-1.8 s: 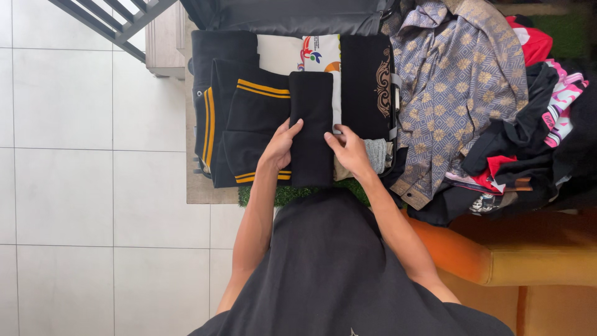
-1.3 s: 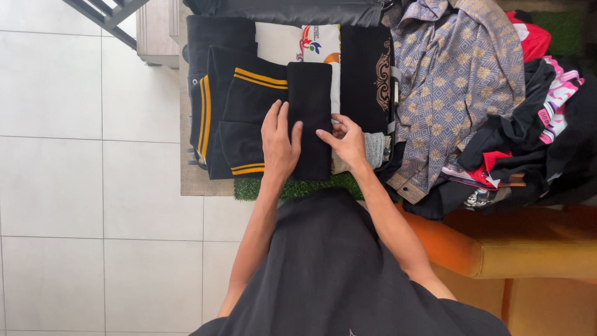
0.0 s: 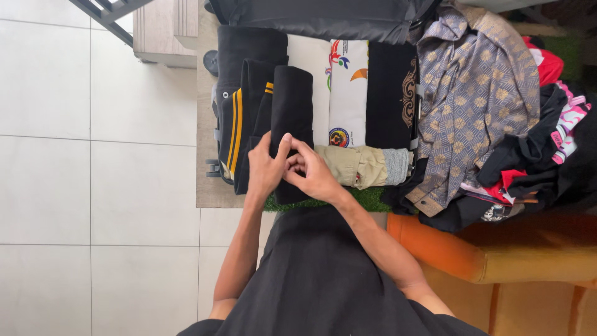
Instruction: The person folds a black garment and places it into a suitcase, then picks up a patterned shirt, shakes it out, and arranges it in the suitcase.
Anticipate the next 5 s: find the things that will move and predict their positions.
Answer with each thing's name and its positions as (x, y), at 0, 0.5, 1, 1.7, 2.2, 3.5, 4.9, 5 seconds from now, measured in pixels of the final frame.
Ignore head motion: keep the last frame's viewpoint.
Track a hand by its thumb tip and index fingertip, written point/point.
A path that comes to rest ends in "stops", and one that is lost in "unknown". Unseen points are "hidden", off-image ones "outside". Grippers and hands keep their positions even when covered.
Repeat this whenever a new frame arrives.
black garment with yellow stripes: (280, 131) (280, 134) (274, 130) (216, 126) (203, 121) (357, 124) (316, 90) (318, 90)
left hand: (286, 136)/(278, 131) (275, 140)/(267, 134) (267, 148)/(253, 135) (202, 125)/(205, 113) (185, 137)/(186, 125) (326, 151)/(318, 137) (306, 138)/(291, 138) (306, 137)/(291, 137)
right hand: (284, 171)/(288, 135) (308, 140)/(305, 132) (291, 141)/(292, 130) (268, 142)/(259, 136) (241, 179)/(248, 134) (399, 103)/(383, 81) (293, 37)/(297, 32) (293, 36)/(298, 32)

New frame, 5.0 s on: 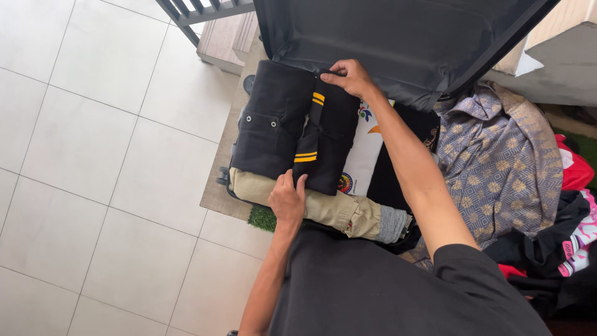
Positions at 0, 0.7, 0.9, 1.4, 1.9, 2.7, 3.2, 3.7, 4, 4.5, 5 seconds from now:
black garment with yellow stripes: (328, 133) (331, 129) (329, 128) (328, 128) (330, 128) (323, 139) (322, 138) (342, 133) stops
left hand: (303, 173)/(290, 168) (296, 117)/(294, 91) (297, 115)/(294, 89) (296, 112)/(294, 88) (296, 112)/(294, 88) (295, 106)/(293, 79) (288, 100)/(285, 76) (347, 152)/(344, 119) (346, 152)/(344, 119) stops
right hand: (321, 77)/(328, 73) (299, 145)/(316, 113) (296, 143)/(317, 110) (278, 176)/(301, 136) (287, 173)/(295, 148) (306, 145)/(337, 118) (323, 139)/(348, 115) (378, 122)/(384, 112) (376, 131)/(387, 118) (356, 98)/(376, 79) (340, 99)/(358, 76)

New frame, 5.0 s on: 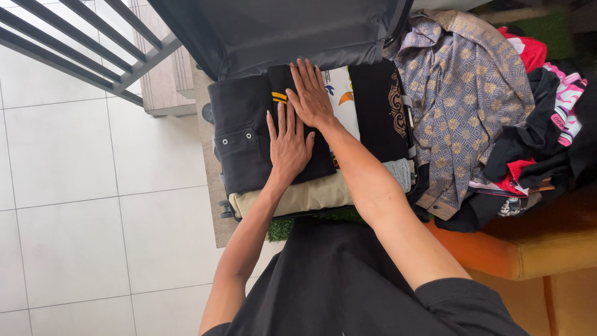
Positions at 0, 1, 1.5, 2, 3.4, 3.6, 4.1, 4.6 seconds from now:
purple and gold patterned shirt: (463, 98) (463, 98) (463, 98) (463, 98) (463, 98) (463, 98) (455, 119) (455, 138)
left hand: (312, 133)/(296, 106) (318, 159)/(311, 139) (321, 161)/(315, 142) (336, 148)/(331, 136) (328, 138)/(318, 121) (327, 139)/(320, 123) (343, 153)/(344, 144) (407, 158)/(411, 151)
right hand: (289, 90)/(295, 63) (313, 117)/(308, 98) (368, 123)/(367, 118) (461, 120)/(465, 114) (510, 108)/(522, 105) (513, 108)/(520, 111) (511, 103)/(510, 102) (492, 128)/(490, 128)

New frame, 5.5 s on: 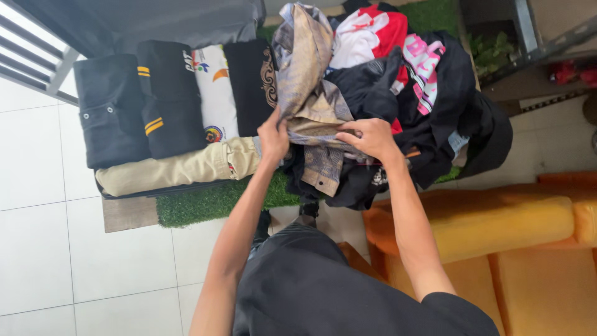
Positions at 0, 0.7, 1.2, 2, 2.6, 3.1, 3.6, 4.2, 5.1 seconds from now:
purple and gold patterned shirt: (310, 98) (309, 91) (312, 84) (315, 100) (317, 116) (318, 124) (274, 160) (258, 183) (269, 205)
left hand: (283, 120)/(278, 104) (287, 114)/(287, 106) (317, 135)/(319, 129) (320, 143)/(317, 150) (312, 146)/(307, 143) (305, 140)/(301, 144) (280, 121)/(239, 78) (231, 167)/(231, 161) (228, 220)/(230, 217)
right hand: (338, 137)/(343, 128) (354, 98)/(361, 91) (324, 77)/(328, 75) (339, 75)/(333, 81) (344, 89)/(346, 88) (357, 93)/(354, 85) (317, 135)/(303, 125) (285, 152)/(285, 138) (279, 174)/(273, 171)

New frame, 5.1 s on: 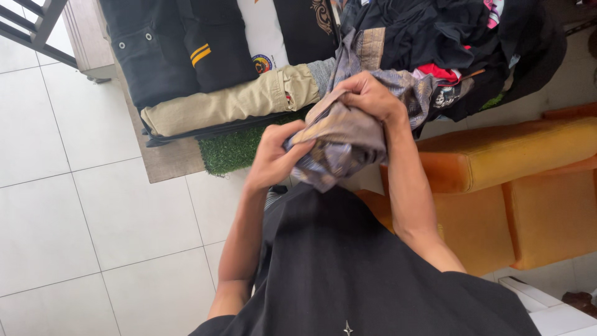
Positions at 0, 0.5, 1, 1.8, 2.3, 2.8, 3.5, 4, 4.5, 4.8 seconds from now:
purple and gold patterned shirt: (350, 126) (349, 129) (270, 146) (262, 127) (278, 105) (263, 108) (258, 84) (246, 96) (265, 112) (255, 122)
left hand: (312, 143)/(311, 142) (284, 167)/(280, 132) (174, 178)/(157, 164) (180, 132)/(175, 116) (184, 67)/(196, 58) (170, 74)/(180, 65) (163, 87)/(134, 59) (126, 126)/(117, 112) (197, 147)/(176, 119) (177, 149)/(164, 149)
right hand: (340, 101)/(331, 100) (283, 150)/(279, 144) (304, 161)/(294, 129) (365, 52)/(366, 32) (245, 155)/(269, 92) (268, 67)/(262, 55) outside (300, 35)/(303, 25) (282, 146)/(279, 136) (292, 119)/(306, 79)

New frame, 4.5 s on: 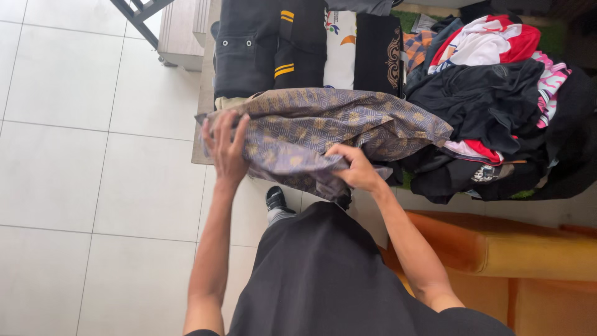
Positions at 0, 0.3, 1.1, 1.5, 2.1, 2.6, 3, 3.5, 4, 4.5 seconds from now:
purple and gold patterned shirt: (322, 135) (312, 141) (246, 181) (272, 165) (312, 165) (341, 126) (353, 97) (358, 87) (369, 49) (351, 75)
left hand: (248, 145)/(243, 115) (239, 142)/(228, 137) (129, 143)/(112, 137) (148, 120)/(121, 115) (185, 116)/(174, 101) (147, 55)/(144, 50) (206, 27)/(208, 21) (231, 35)/(232, 16) outside outside
right hand: (326, 170)/(325, 161) (341, 150)/(367, 120) (352, 168)/(349, 162) (424, 152)/(421, 145) (466, 170)/(468, 165) (545, 96)/(540, 95) (495, 55)/(496, 50) (495, 42)/(495, 35) outside (464, 17)/(467, 15)

